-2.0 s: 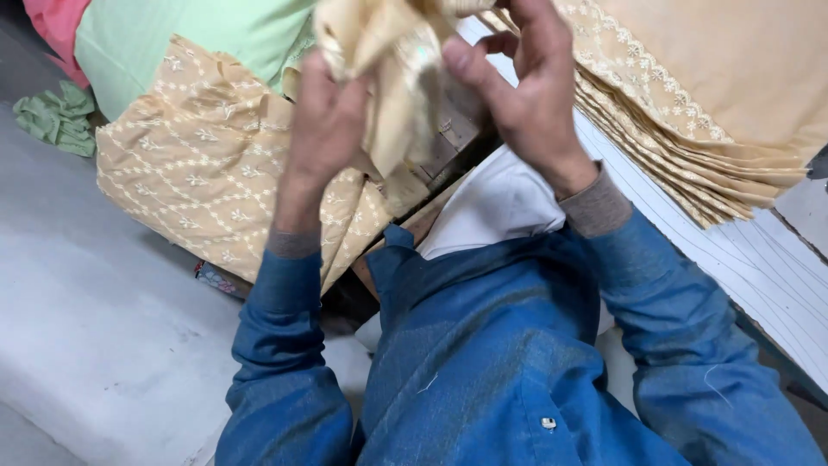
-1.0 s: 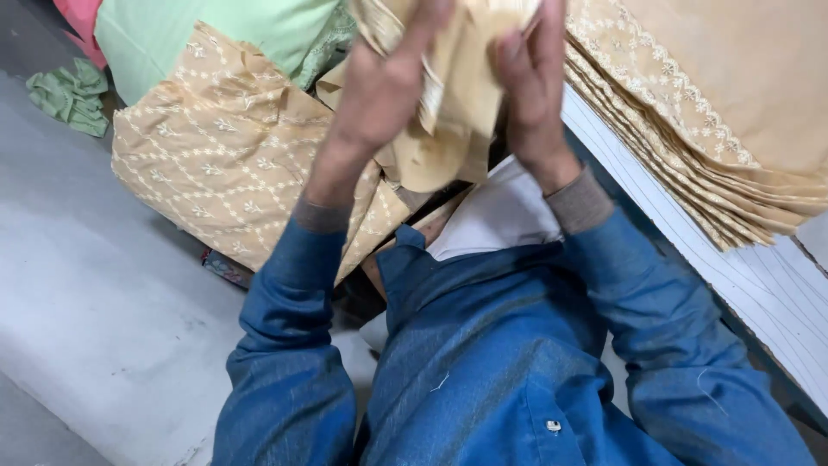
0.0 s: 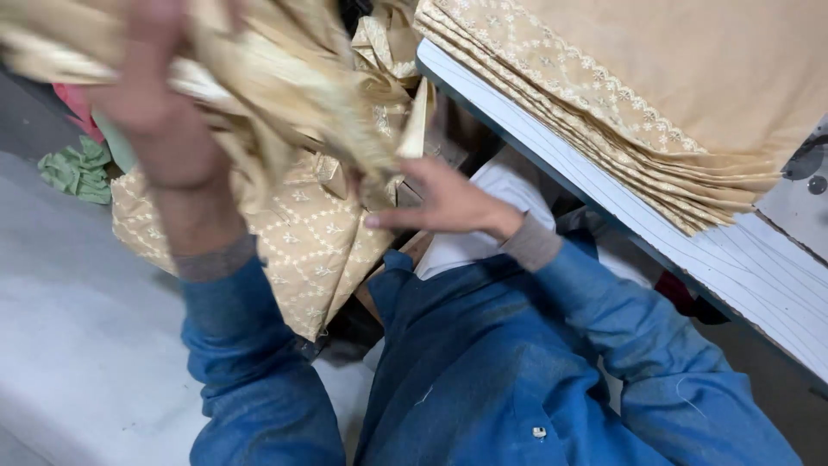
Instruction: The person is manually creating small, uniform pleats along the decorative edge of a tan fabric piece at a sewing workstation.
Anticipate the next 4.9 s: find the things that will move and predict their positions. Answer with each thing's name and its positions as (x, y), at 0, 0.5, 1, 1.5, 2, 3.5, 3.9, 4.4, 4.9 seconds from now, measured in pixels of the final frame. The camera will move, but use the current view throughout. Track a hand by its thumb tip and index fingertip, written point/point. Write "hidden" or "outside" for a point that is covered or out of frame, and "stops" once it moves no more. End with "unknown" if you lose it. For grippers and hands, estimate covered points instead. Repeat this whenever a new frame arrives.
bunch of tan fabric scraps: (265, 78) (325, 92) (335, 156) stops
stack of tan lace-edged fabric panels: (653, 65) (653, 65) (661, 51) (707, 27) (739, 18) (761, 12) (762, 13) (750, 18) (741, 18)
left hand: (172, 24)/outside (361, 141)/(315, 136) (630, 126)/(624, 109) (704, 164)/(693, 145) (733, 157)/(737, 161) (738, 170)/(746, 169) (754, 161)/(745, 157) (749, 166)/(752, 170) (732, 171)/(734, 177)
right hand: (377, 220)/(369, 180) (380, 185)/(385, 176) (670, 160)/(697, 131) (776, 203)/(760, 180) (791, 198)/(780, 178) (792, 199)/(800, 199) (794, 205)/(815, 205) (771, 223)/(769, 220) (758, 227)/(772, 202)

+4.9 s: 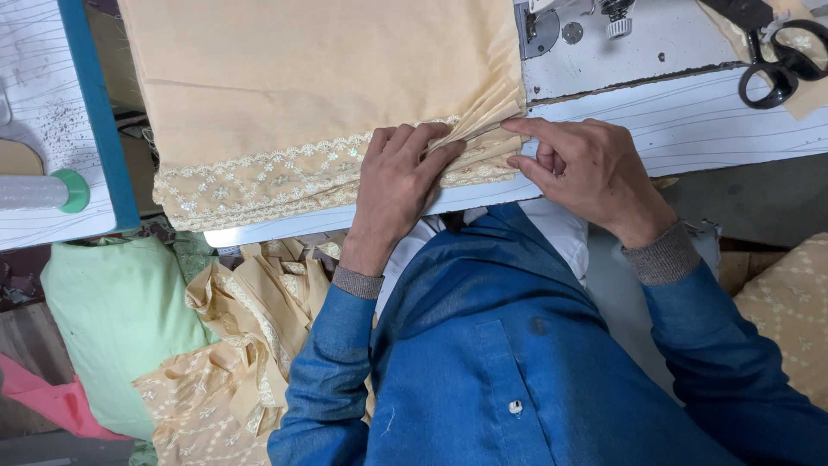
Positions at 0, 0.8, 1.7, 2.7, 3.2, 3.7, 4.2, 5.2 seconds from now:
left hand: (449, 150)/(459, 148) (450, 157)/(462, 152) (439, 146)/(458, 138) (480, 173)/(460, 139) (480, 170)/(463, 150) (473, 157)/(461, 145) (457, 142)/(458, 138) (471, 149)/(458, 138)
right hand: (519, 158)/(509, 131) (514, 155)/(507, 131) (518, 129)/(512, 123) (510, 143)/(513, 131) (514, 150)/(516, 143) (514, 147)/(514, 136) (536, 140)/(514, 131) (515, 134)/(521, 131)

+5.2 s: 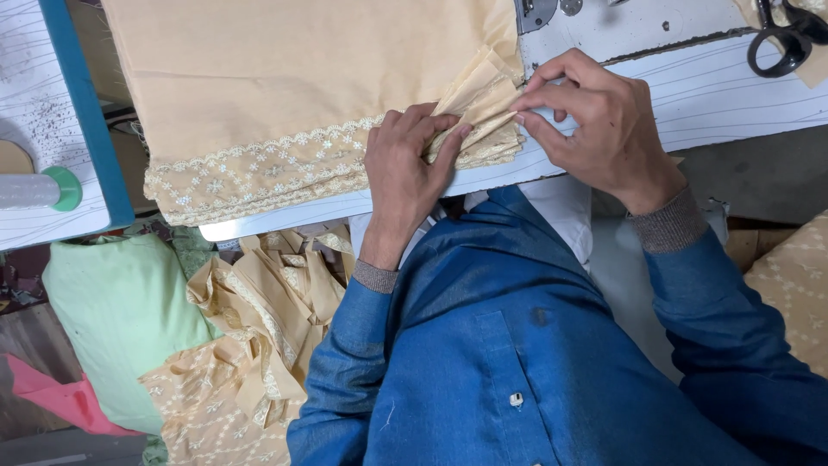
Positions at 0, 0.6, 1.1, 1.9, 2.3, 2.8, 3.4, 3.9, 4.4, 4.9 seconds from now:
left hand: (468, 132)/(455, 121) (480, 143)/(459, 125) (442, 115)/(436, 107) (465, 126)/(458, 115) (476, 134)/(463, 120) (472, 133)/(462, 123) (471, 137)/(461, 124) (478, 148)/(465, 129) (470, 143)/(465, 128) (482, 152)/(465, 127)
right hand: (514, 113)/(519, 110) (508, 144)/(517, 139) (516, 127)/(527, 117) (531, 132)/(528, 127) (531, 124)/(531, 126) (523, 137)/(526, 134) (514, 146)/(521, 139) (508, 125)/(514, 122) (525, 145)/(527, 134) (517, 122)/(522, 118)

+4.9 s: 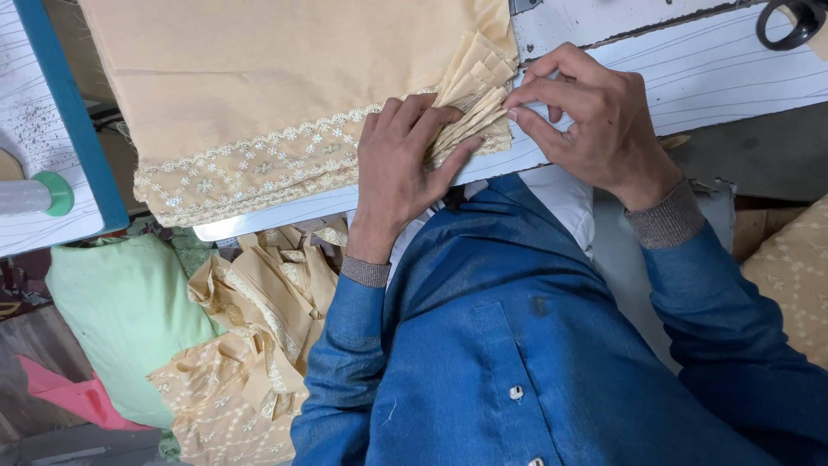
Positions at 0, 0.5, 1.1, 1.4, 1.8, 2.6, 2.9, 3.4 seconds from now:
stack of tan lace-edged fabric panels: (304, 54) (302, 57) (294, 61) (297, 55) (296, 39) outside outside outside
left hand: (473, 142)/(454, 115) (476, 139)/(451, 114) (473, 140)/(448, 114) (453, 130)/(446, 112) (454, 146)/(432, 89) (246, 197)/(217, 155) outside outside
right hand: (508, 108)/(513, 104) (504, 122)/(511, 118) (495, 122)/(504, 115) (489, 162)/(496, 133) (468, 156)/(458, 112) (436, 52)/(432, 14) outside unknown

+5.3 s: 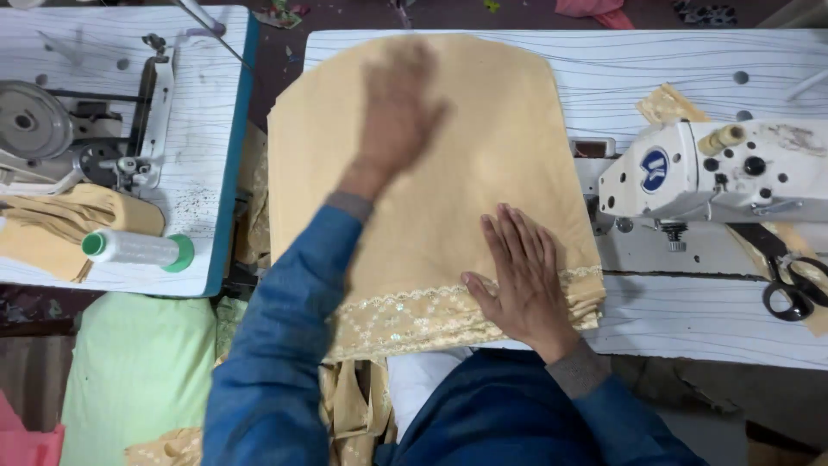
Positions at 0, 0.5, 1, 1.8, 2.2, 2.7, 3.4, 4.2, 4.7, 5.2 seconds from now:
stack of tan lace-edged fabric panels: (427, 201) (427, 201) (427, 201) (427, 201) (427, 201) (427, 201) (408, 205) (413, 210) (408, 238) (401, 209)
left hand: (428, 118)/(411, 75) (459, 164)/(491, 138) (526, 88)/(506, 50) (497, 216)/(476, 162) (514, 254)/(495, 198) (507, 351)/(503, 304) (376, 354)/(411, 298) (374, 365)/(409, 293) (370, 360)/(407, 305) (335, 365)/(345, 342)
right hand: (464, 277)/(481, 220) (464, 270)/(483, 213) (473, 268)/(494, 210) (522, 320)/(535, 260) (518, 335)/(527, 277) (515, 359)/(519, 300) (499, 358)/(505, 304) (498, 358)/(511, 303) (487, 375)/(504, 324) (520, 331)/(512, 303)

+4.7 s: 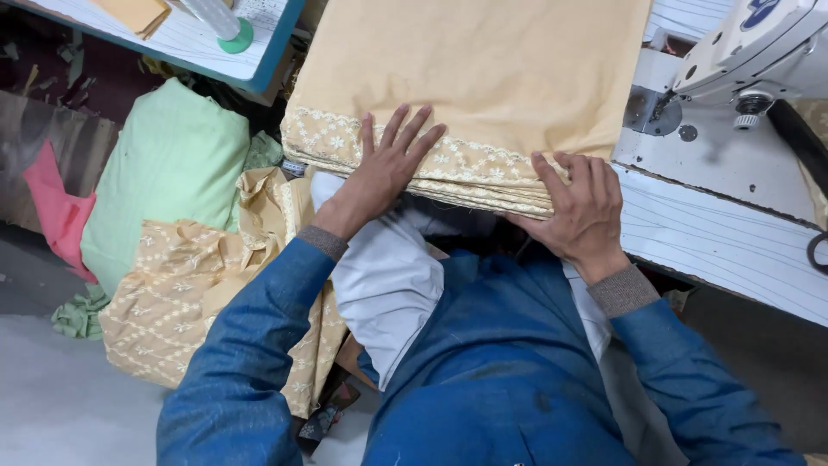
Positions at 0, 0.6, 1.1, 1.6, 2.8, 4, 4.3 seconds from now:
stack of tan lace-edged fabric panels: (466, 65) (470, 27) (477, 29) outside (484, 56) stops
embroidered tan fabric strip: (815, 136) (815, 136) (815, 136) hidden outside hidden (683, 159)
left hand: (388, 181)/(443, 125) (357, 153)/(373, 134) (324, 103)/(337, 80) outside (512, 122)/(502, 54) (508, 130)/(500, 64) (597, 152)/(604, 75)
right hand: (499, 208)/(536, 159) (548, 180)/(550, 150) (585, 129)/(581, 118) unknown

